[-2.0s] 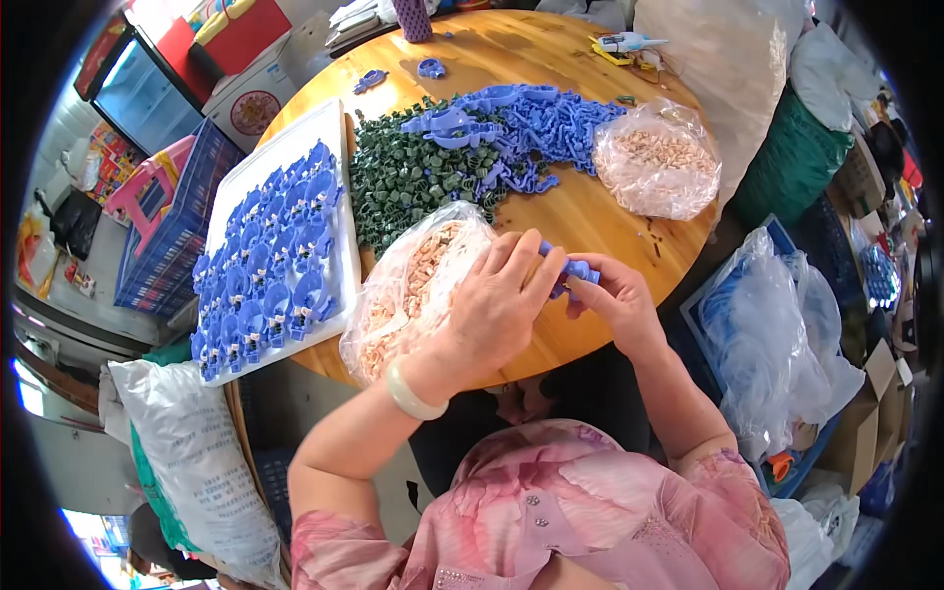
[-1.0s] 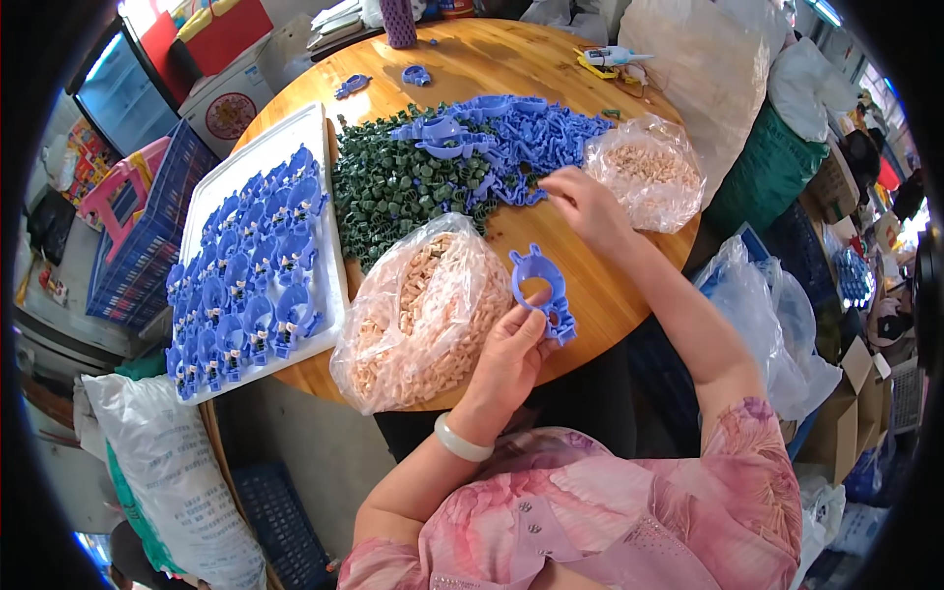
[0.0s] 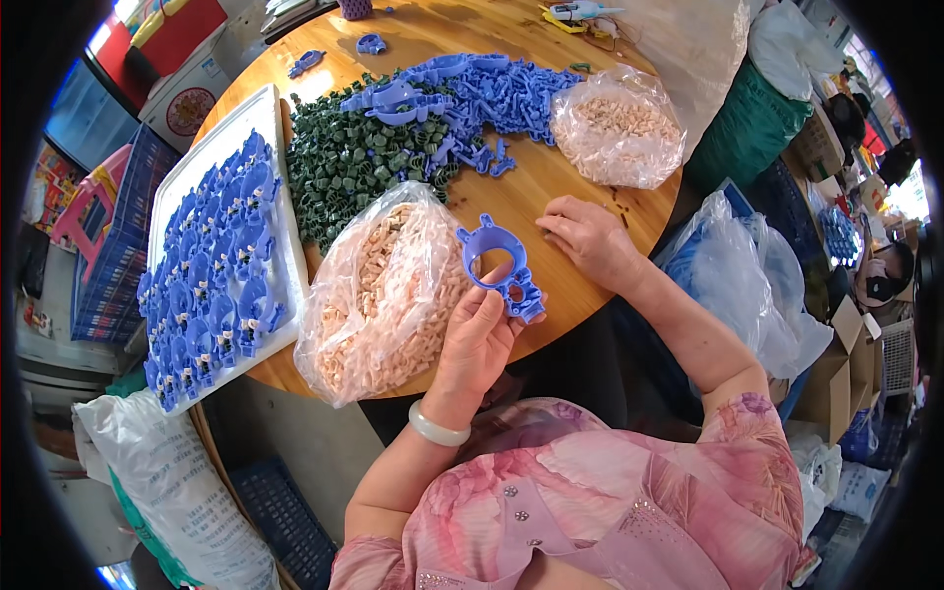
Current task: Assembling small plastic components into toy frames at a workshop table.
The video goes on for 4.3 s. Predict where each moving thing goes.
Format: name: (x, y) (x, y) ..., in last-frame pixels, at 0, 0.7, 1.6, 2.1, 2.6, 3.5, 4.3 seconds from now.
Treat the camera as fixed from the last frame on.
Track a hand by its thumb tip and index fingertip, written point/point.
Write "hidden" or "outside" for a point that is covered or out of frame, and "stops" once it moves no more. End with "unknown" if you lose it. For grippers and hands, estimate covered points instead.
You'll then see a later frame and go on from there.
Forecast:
blue ring-shaped toy frame: (501, 270) (501, 272) (497, 278) (501, 274) (519, 283) (525, 294) (535, 294)
small dark green plastic piece: (543, 229) (547, 231) (522, 294) (520, 300) (529, 309) (526, 296) hidden
left hand: (490, 292)/(510, 263) (489, 295)/(508, 264) (504, 306)/(505, 261) (500, 303)/(509, 266) (504, 306)/(533, 278) (500, 285)/(518, 264) (511, 287)/(522, 262)
right hand: (553, 240)/(542, 221) (560, 240)/(557, 228) (538, 305)/(536, 295) (537, 313)/(533, 299) (525, 251)/(522, 221) (418, 252)/(411, 245) (347, 328)/(328, 314)

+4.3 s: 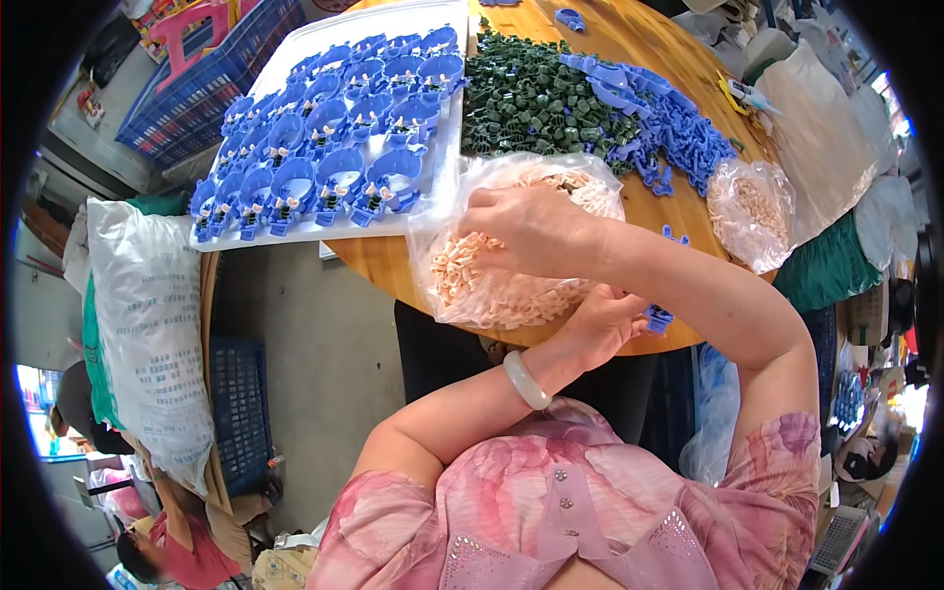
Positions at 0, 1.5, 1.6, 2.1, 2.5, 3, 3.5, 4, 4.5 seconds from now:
blue ring-shaped toy frame: (661, 307) (650, 280) (650, 281) (651, 281) (643, 281) (641, 289) stops
small peach plastic piece: hidden (673, 275) (673, 276) (671, 282) (652, 303) (648, 315) stops
left hand: (649, 291)/(658, 276) (633, 287)/(651, 272) (632, 287)/(650, 272) (634, 292)/(651, 272) (642, 312)/(649, 266) (645, 328)/(642, 266) stops
right hand: (483, 249)/(470, 227) (688, 282)/(683, 273) (688, 282)/(683, 275) (687, 281)/(687, 274) (669, 308)/(669, 301) (661, 323)/(661, 315) stops

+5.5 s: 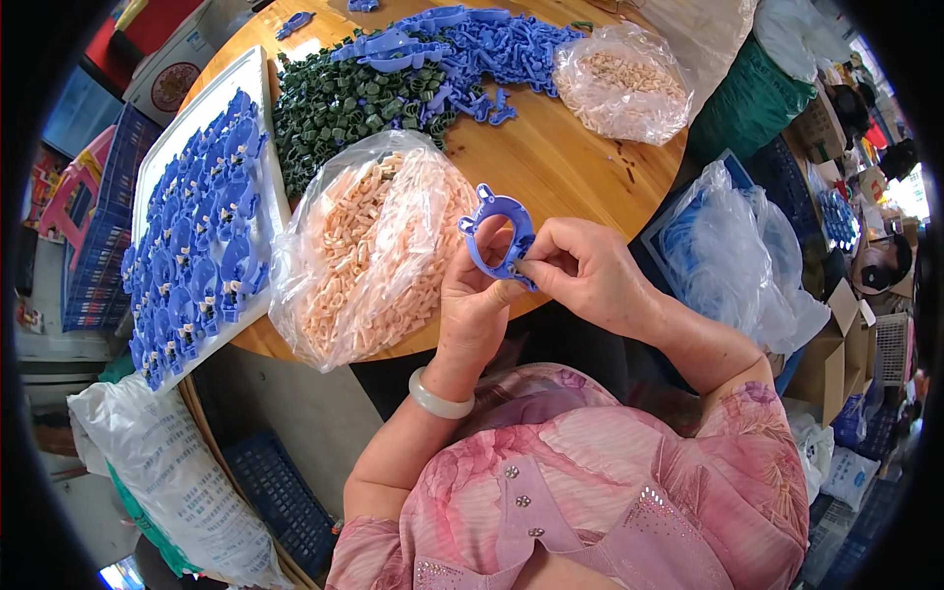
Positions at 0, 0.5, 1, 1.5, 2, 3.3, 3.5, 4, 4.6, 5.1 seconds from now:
blue ring-shaped toy frame: (501, 242) (488, 239) (499, 236) (502, 234) (496, 235) (504, 242) (505, 243) (504, 241) (513, 241) (537, 241)
small peach plastic piece: hidden hidden hidden hidden (570, 142) (526, 236) (528, 236) (528, 243) (537, 252) (551, 257)
left hand: (523, 284)/(498, 213) (508, 273)/(491, 217) (499, 266)/(497, 217) (499, 268)/(504, 216) (493, 263)/(497, 215) (526, 279)/(498, 215) (528, 282)/(501, 217) (526, 283)/(499, 217) (514, 279)/(520, 222) (510, 272)/(481, 225)
right hand: (529, 271)/(541, 268) (524, 267)/(534, 258) (610, 83)/(610, 79) (609, 73)/(605, 72) (586, 140)/(570, 130) (543, 244)/(545, 238) (544, 247)/(545, 242) (542, 250)/(544, 240) (545, 229)/(550, 221) (542, 187)/(533, 184)

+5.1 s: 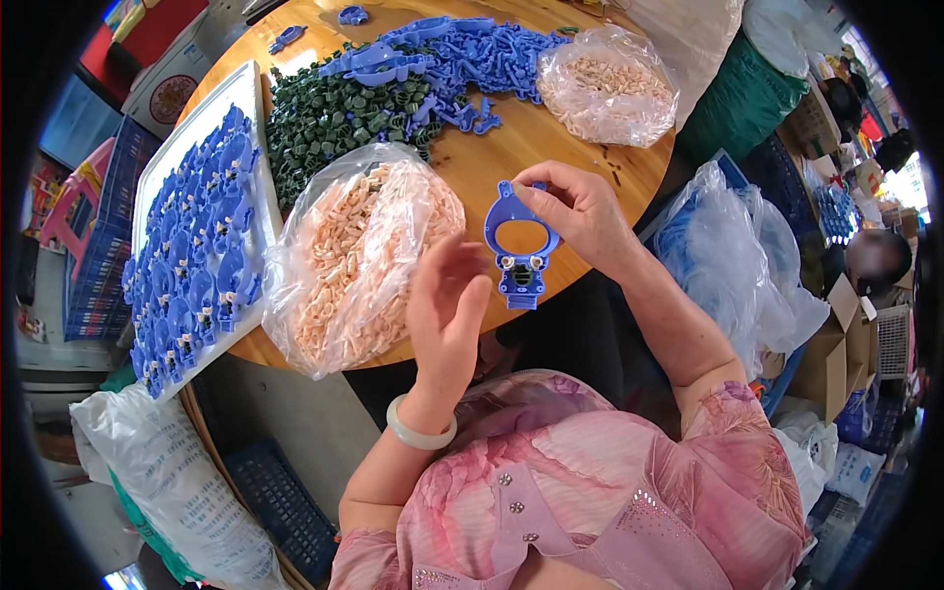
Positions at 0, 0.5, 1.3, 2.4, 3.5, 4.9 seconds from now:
small dark green plastic piece: (521, 276) (514, 267) (505, 255) stops
small blue plastic limb: hidden hidden hidden (527, 180) (538, 168) (519, 232)
left hand: (493, 279)/(464, 233) (530, 304)/(554, 270) (488, 249)/(490, 222) (486, 242)/(493, 222) stops
right hand: (524, 194)/(516, 191) (531, 197)/(525, 195) (539, 223)/(549, 236) (531, 176)/(528, 172) (547, 180)/(537, 164) (538, 238)/(515, 223)

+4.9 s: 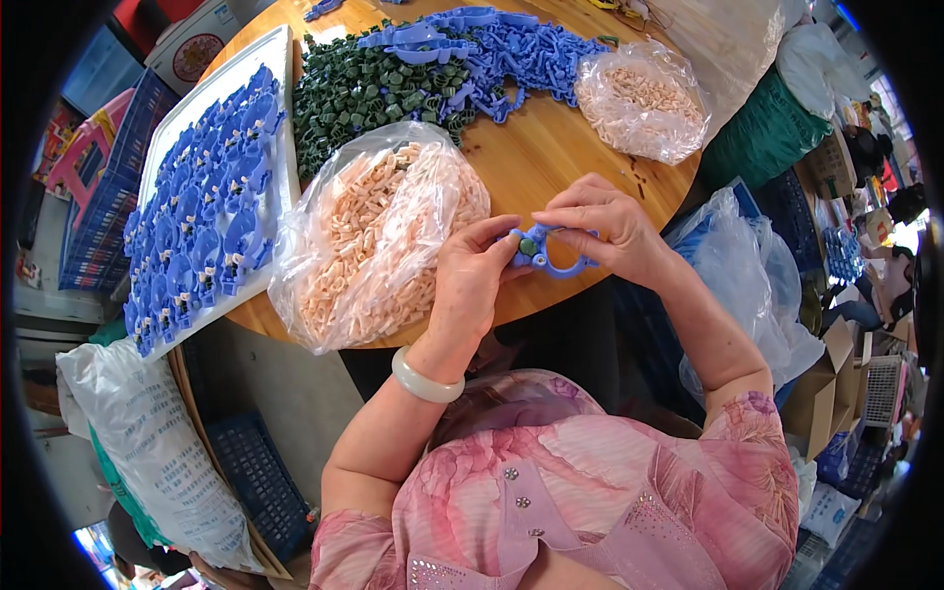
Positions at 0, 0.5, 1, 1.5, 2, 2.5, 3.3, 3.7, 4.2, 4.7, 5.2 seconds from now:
small blue plastic limb: hidden hidden hidden hidden (502, 117) (539, 167) (547, 160) (553, 255) stops
right hand: (561, 239)/(541, 220) (565, 238)/(544, 220) (567, 235)/(551, 225) (563, 235)/(549, 225) (514, 127)/(509, 114) (542, 161)/(538, 161) (561, 171)/(553, 160) (571, 266)/(556, 247) (566, 267)/(557, 249) stops

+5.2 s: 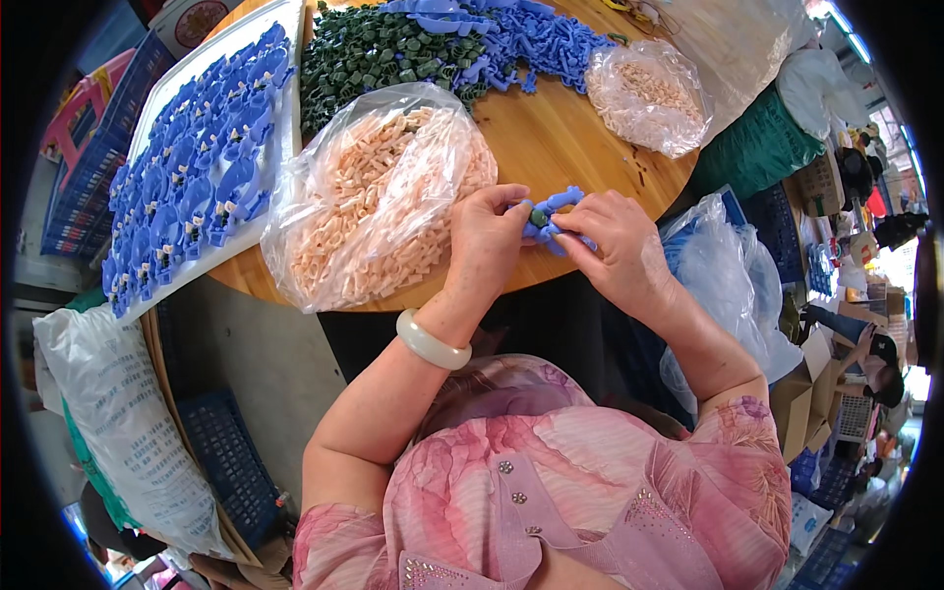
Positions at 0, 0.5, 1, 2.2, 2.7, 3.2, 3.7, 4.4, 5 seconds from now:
blue ring-shaped toy frame: (553, 220) (553, 219) (553, 218) (551, 219) (550, 220) (576, 198) (564, 167) (175, 70) (143, 138)
small dark green plastic piece: (538, 218) (538, 218) (537, 216) (536, 218) (533, 216) (531, 196) (527, 170) hidden hidden
small blue plastic limb: (559, 201) (560, 200) (559, 198) (557, 200) (555, 198) (582, 187) hidden hidden hidden
small blue plastic limb: (552, 232) (552, 231) (552, 230) (551, 233) (554, 233) (580, 216) (578, 199) hidden hidden
left hand: (527, 203)/(526, 193) (527, 203)/(526, 193) (527, 201)/(526, 191) (527, 201)/(523, 188) (525, 203)/(523, 190) (544, 197)/(549, 168) (532, 192)/(536, 142) (170, 87)/(155, 75) (142, 145)/(133, 147)
right hand: (565, 242)/(562, 224) (564, 242)/(562, 227) (565, 241)/(562, 223) (564, 245)/(558, 225) (579, 231)/(580, 210) (594, 212)/(602, 175) (593, 182)/(605, 162) (550, 238)/(548, 198) (563, 228)/(555, 220)

